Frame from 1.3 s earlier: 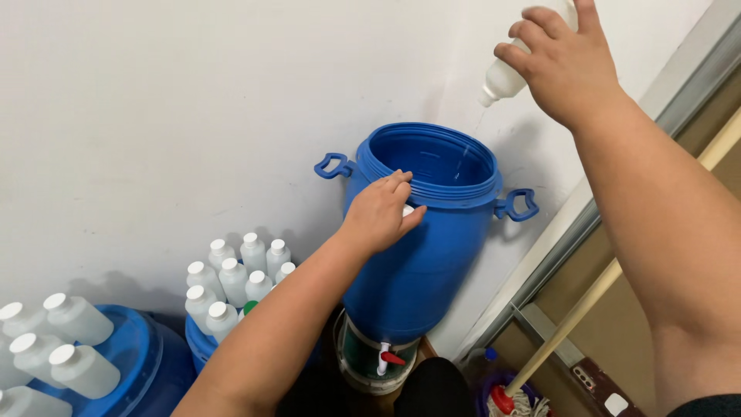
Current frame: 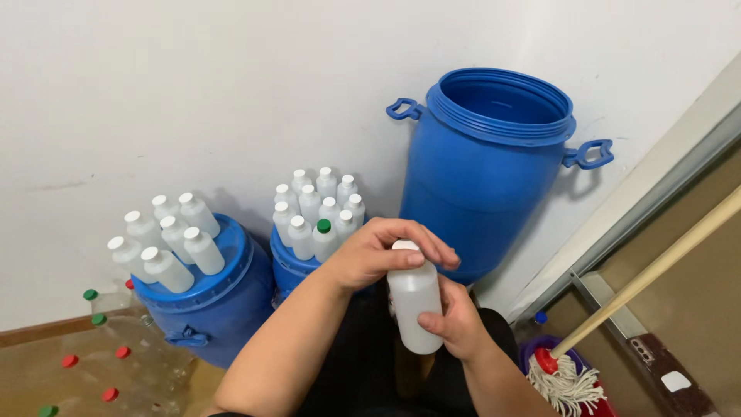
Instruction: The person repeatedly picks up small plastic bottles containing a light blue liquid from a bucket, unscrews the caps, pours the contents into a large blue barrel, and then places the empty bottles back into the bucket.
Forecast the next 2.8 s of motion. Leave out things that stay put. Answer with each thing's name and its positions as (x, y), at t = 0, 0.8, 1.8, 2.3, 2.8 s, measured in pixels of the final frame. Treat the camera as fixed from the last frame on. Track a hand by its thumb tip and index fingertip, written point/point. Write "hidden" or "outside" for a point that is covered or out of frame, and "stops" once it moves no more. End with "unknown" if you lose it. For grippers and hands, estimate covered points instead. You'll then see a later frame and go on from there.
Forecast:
small white plastic bottle: (415, 301) (359, 281) (184, 205) stops
white bottle cap: (405, 248) (324, 238) (178, 194) stops
left hand: (421, 259)/(438, 251) (351, 250)/(356, 235) (211, 210)/(196, 212) (275, 217)/(282, 207) (249, 221)/(323, 203)
right hand: (422, 318)/(404, 285) (395, 304)/(386, 270) (386, 281)/(382, 262) (486, 252)/(442, 224) (565, 269)/(508, 231)

